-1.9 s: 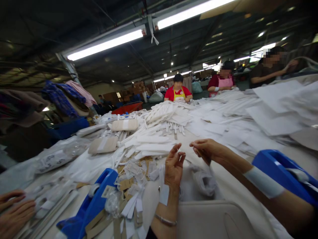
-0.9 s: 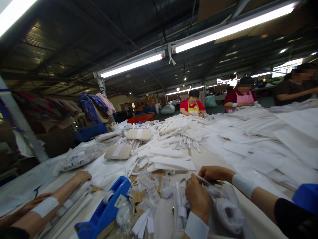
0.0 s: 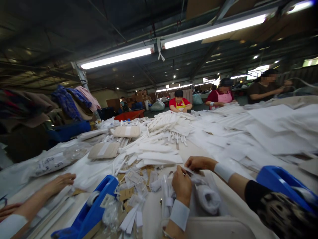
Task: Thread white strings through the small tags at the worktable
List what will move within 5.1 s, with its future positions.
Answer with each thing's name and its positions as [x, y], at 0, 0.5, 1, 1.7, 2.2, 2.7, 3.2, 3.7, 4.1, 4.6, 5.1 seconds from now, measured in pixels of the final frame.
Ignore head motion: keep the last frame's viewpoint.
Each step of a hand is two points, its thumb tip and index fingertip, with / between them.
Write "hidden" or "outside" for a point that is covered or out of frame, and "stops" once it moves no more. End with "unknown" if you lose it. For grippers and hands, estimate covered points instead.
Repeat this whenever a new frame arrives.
small paper tag: [189, 171] [189, 171] [187, 169] [188, 162] [190, 162] [188, 165] [186, 164] [195, 160] [204, 159] [205, 158] hidden
thin white string: hidden hidden hidden [181, 165] [180, 165] [178, 163] [178, 165] [186, 167] [190, 169] [192, 173] [188, 169]
left hand: [184, 177]/[186, 173] [185, 176]/[186, 174] [182, 174]/[184, 172] [183, 166]/[180, 166] [179, 164]/[175, 163] [178, 164]/[174, 162] [183, 167]/[180, 161] [184, 168]/[187, 165] [187, 171]/[192, 167] [187, 176]/[196, 172] [181, 166]/[183, 162]
right hand: [191, 173]/[188, 174] [189, 173]/[187, 173] [190, 170]/[186, 169] [192, 165]/[185, 159] [189, 160]/[193, 163] [187, 168]/[189, 168] [188, 168]/[188, 165] [193, 169]/[191, 167] [199, 164]/[195, 164] [201, 161]/[198, 162] [216, 175]/[210, 169]

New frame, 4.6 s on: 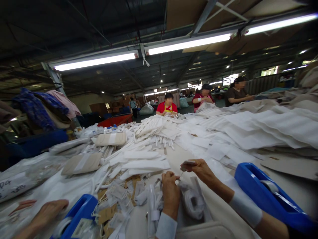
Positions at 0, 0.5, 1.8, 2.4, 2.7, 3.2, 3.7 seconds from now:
thin white string: [178, 179] [174, 176] [168, 177] [161, 179] hidden hidden hidden
long translucent plastic strip: hidden hidden hidden hidden [182, 188] [198, 209] outside
left hand: [173, 184]/[182, 177] [166, 174]/[169, 169] [170, 188]/[175, 187] [170, 187]/[172, 178] [178, 186]/[176, 173] [163, 180]/[166, 177] [165, 180]/[168, 174]
right hand: [185, 166]/[183, 168] [199, 179]/[193, 174] [208, 169]/[205, 163] [211, 164]/[206, 158] [188, 191]/[176, 180] unknown

